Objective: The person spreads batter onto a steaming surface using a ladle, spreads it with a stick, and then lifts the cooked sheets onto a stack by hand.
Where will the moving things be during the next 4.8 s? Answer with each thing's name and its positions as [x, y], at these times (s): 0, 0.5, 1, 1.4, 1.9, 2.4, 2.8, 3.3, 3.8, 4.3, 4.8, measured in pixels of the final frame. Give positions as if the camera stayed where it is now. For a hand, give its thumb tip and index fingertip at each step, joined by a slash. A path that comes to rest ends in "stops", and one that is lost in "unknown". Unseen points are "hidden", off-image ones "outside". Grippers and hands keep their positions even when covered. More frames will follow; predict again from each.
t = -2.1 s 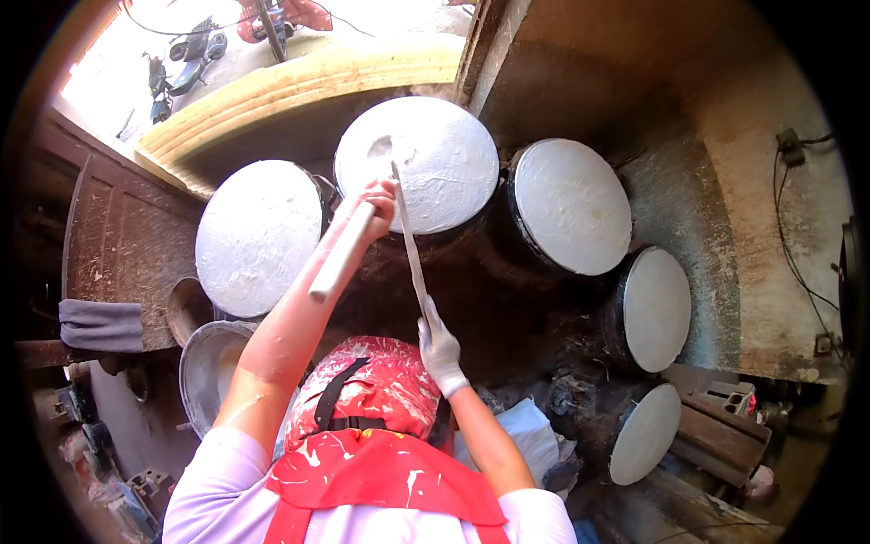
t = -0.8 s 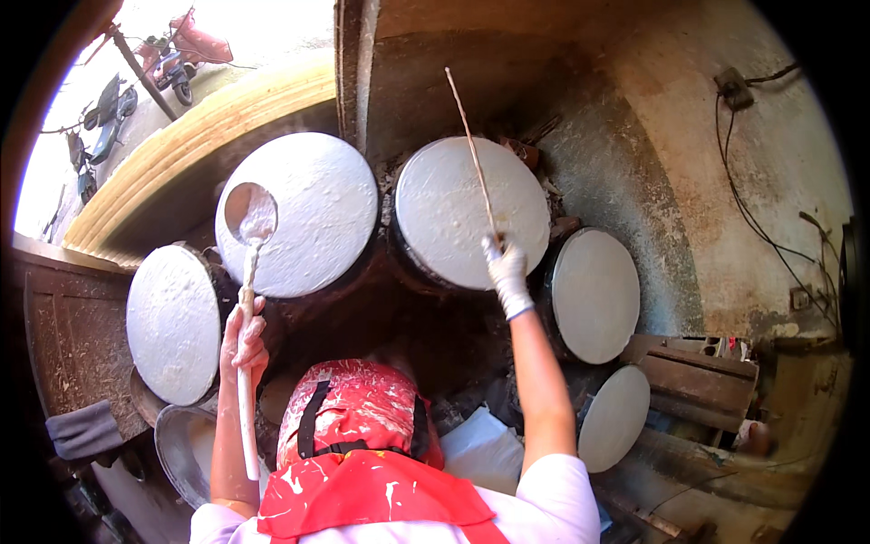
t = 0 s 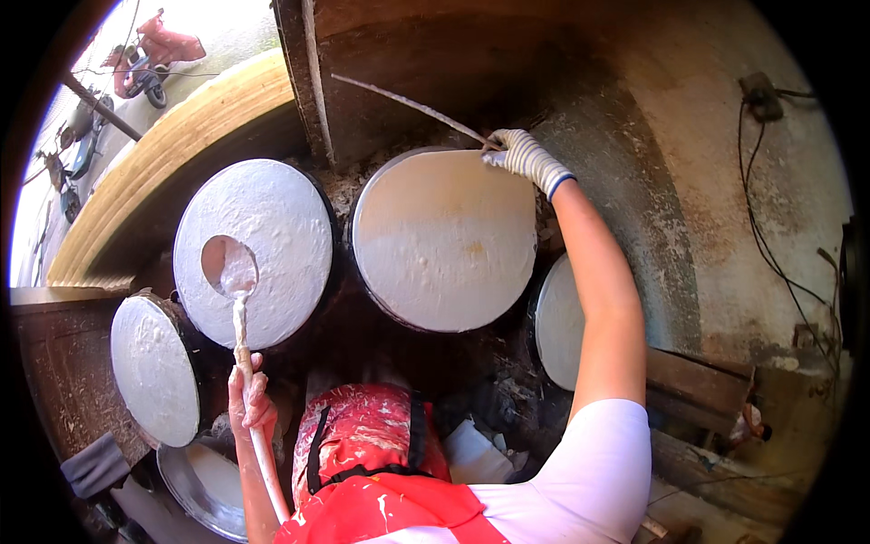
long-handled metal ladle: [245, 362] [254, 361] [364, 413] [392, 462] [285, 450] [225, 445] [229, 431] [238, 428] [228, 466] [233, 466] [351, 362]
flat wooden spreading stick: [419, 107] [585, 305] [402, 516] [421, 462] [453, 464] [242, 425] [244, 417] [245, 431] [240, 469] [260, 434] [481, 327]
round thin cooked sheet: [444, 241] [532, 419] [472, 489] [449, 482] [461, 479] hidden hidden hidden hidden hidden hidden
left hand: [233, 370]/[255, 357] [242, 359]/[268, 361] [355, 404]/[384, 412] [382, 457]/[405, 463] [273, 453]/[297, 452] [219, 436]/[226, 436] [221, 421]/[228, 422] [229, 417]/[239, 415] [214, 457]/[223, 452] [222, 462]/[232, 454] [355, 352]/[368, 345]
right hand: [483, 161]/[485, 153] [624, 462]/[639, 447] outside/[443, 540] [420, 492]/[427, 488] [441, 479]/[444, 476] [280, 458]/[272, 442] [267, 443]/[260, 430] [275, 452]/[267, 438] [309, 498]/[296, 485] [327, 485]/[317, 461] [470, 419]/[482, 400]

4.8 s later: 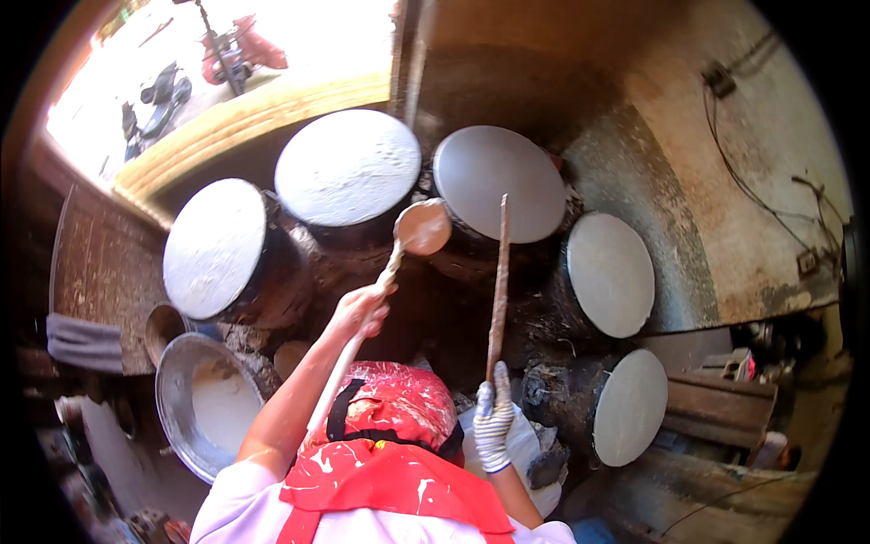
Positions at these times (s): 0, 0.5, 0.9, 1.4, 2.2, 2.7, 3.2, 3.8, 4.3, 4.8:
long-handled metal ladle: [375, 302] [514, 226] [510, 202] [500, 178] [458, 170] [447, 175] [437, 181] [423, 180] [423, 164] [408, 175]
flat wooden spreading stick: [500, 288] [553, 258] [542, 258] [525, 220] [509, 171] [504, 174] [504, 174] [535, 171] [521, 172] [499, 162]
left hand: [381, 289]/[393, 291] [535, 219]/[529, 219] [517, 204]/[523, 186] [508, 177]/[513, 164] [467, 169]/[467, 159] [458, 174]/[451, 173] [448, 177]/[442, 168] [425, 166]/[435, 170] [417, 158]/[439, 156] [406, 166]/[425, 168]
right hand: [486, 386]/[500, 368] [545, 315]/[556, 301] [511, 317]/[528, 307] [495, 236]/[504, 239] [490, 204]/[500, 204] [492, 212]/[499, 210] [509, 223]/[513, 213] [545, 215]/[544, 210] [544, 213]/[541, 209] [532, 201]/[528, 196]

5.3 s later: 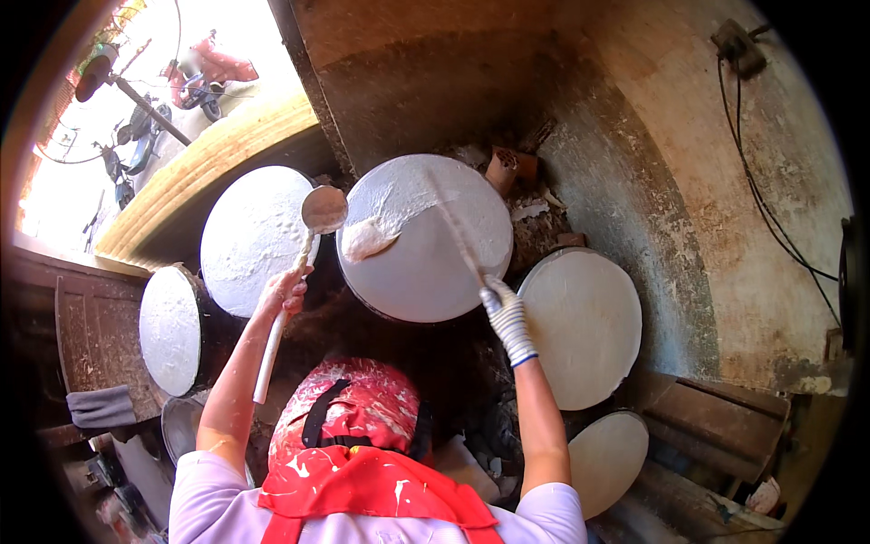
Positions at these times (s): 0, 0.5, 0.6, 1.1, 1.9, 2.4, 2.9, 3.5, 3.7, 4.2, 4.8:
long-handled metal ladle: [292, 279] [292, 320] [289, 319] [239, 328] [253, 335] [282, 340] [323, 355] [339, 359] [337, 355] [313, 343] [305, 341]
flat wooden spreading stick: [457, 231] [417, 310] [428, 304] [347, 279] [380, 338] [415, 337] [456, 330] [438, 334] [481, 319] [501, 247] [450, 268]
left hand: [295, 268]/[309, 270] [295, 313]/[311, 319] [284, 318]/[306, 321] [235, 327]/[258, 328] [246, 334]/[268, 336] [274, 339]/[299, 339] [314, 351]/[340, 348] [330, 355]/[358, 353] [326, 355]/[353, 352] [303, 343]/[329, 342] [294, 340]/[321, 342]
right hand: [484, 291]/[487, 279] [454, 369]/[464, 349] [436, 382]/[454, 359] [332, 310]/[328, 305] [367, 371]/[355, 369] [412, 385]/[400, 394] [474, 376]/[464, 392] [467, 382]/[461, 398] [496, 370]/[485, 386] [508, 315]/[520, 298] [445, 329]/[457, 311]

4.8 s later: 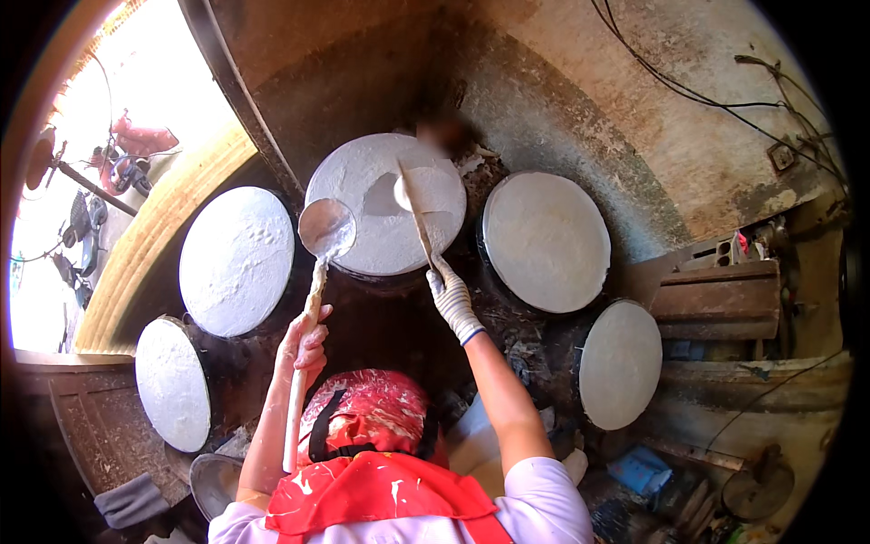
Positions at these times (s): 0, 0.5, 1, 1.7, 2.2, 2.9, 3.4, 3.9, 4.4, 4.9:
long-handled metal ladle: [310, 313] [297, 321] [317, 312] [316, 267] [308, 271] [290, 244] [254, 282] [261, 294] [303, 292] [383, 293]
flat wooden spreading stick: [417, 218] [428, 203] [438, 214] [417, 190] [446, 239] [405, 295] [377, 294] [402, 304] [448, 292] [554, 156]
left hand: [300, 314]/[325, 309] [285, 326]/[311, 318] [308, 316]/[333, 309] [309, 264]/[331, 258] [317, 250]/[324, 259] [295, 214]/[310, 214] [252, 260]/[266, 254] [257, 282]/[279, 277] [296, 282]/[323, 281] [379, 295]/[391, 290]
right hand: [432, 273]/[437, 255] [439, 256]/[445, 238] [449, 266]/[453, 252] [448, 239]/[446, 227] [473, 281]/[463, 279] [396, 363]/[405, 344] [383, 343]/[379, 326] [405, 365]/[415, 347] [438, 339]/[447, 334] [580, 201]/[589, 190]

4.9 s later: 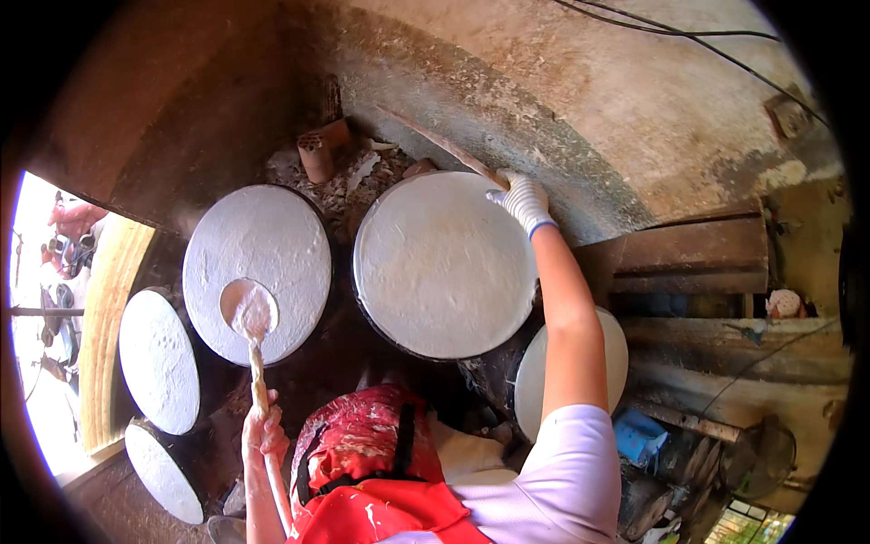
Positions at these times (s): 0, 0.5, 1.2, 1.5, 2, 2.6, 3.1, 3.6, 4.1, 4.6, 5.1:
long-handled metal ladle: [261, 401] [257, 420] [296, 471] [342, 487] [346, 496] [276, 475] [272, 496] [272, 477] [266, 489] [262, 511] [259, 497]
flat wooden spreading stick: [446, 144] [454, 130] [435, 525] [455, 495] [426, 451] [378, 407] [269, 471] [274, 462] [274, 482] [250, 486] [267, 452]
round thin cooked sheet: [444, 264] [457, 273] [504, 533] [487, 495] [482, 484] [504, 508] stops
left hand: [256, 407]/[270, 392] [253, 426]/[267, 410] [292, 475]/[311, 464] [336, 493]/[352, 481] [341, 500]/[355, 489] [267, 479]/[283, 471] [264, 489]/[271, 491] [265, 471]/[270, 472] [255, 483]/[258, 478] [250, 507]/[254, 501] [253, 495]/[257, 488]
right hand: [491, 196]/[503, 176] [535, 207]/[546, 187] outside [474, 530]/[481, 519] [444, 483]/[452, 471] [379, 449]/[380, 441] [295, 482]/[289, 471] [293, 475]/[292, 466] [310, 494]/[297, 483] [304, 500]/[294, 493] [316, 489]/[311, 477]

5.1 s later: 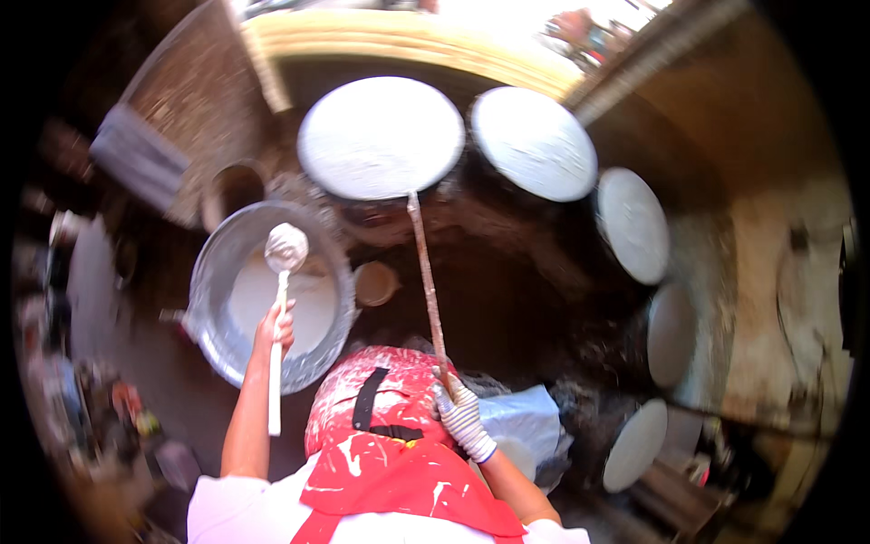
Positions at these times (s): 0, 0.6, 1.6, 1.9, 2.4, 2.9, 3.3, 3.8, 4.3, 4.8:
long-handled metal ladle: [280, 313] [659, 373] [694, 353] [696, 345] [687, 315] [676, 299] [674, 289] stops
flat wooden spreading stick: [430, 292] [666, 432] [667, 405] [663, 394] [684, 381] [686, 383] [691, 378] [692, 355] [693, 349] [694, 339]
left hand: [279, 304]/[294, 303] [674, 373]/[663, 381] [694, 360]/[706, 353] [696, 350]/[707, 341] [691, 321]/[697, 311] [681, 305]/[682, 296] [681, 295]/[682, 284] [683, 279]/[675, 285] [685, 289]/[676, 290] [682, 285]/[670, 286]
right hand: [438, 383]/[437, 366] [614, 483]/[626, 478] [642, 419]/[645, 422] [639, 392]/[640, 396] [668, 374]/[664, 380] [669, 380]/[663, 382] [673, 381]/[670, 384] [674, 377]/[674, 375] [675, 381]/[671, 375] [684, 375]/[679, 369]

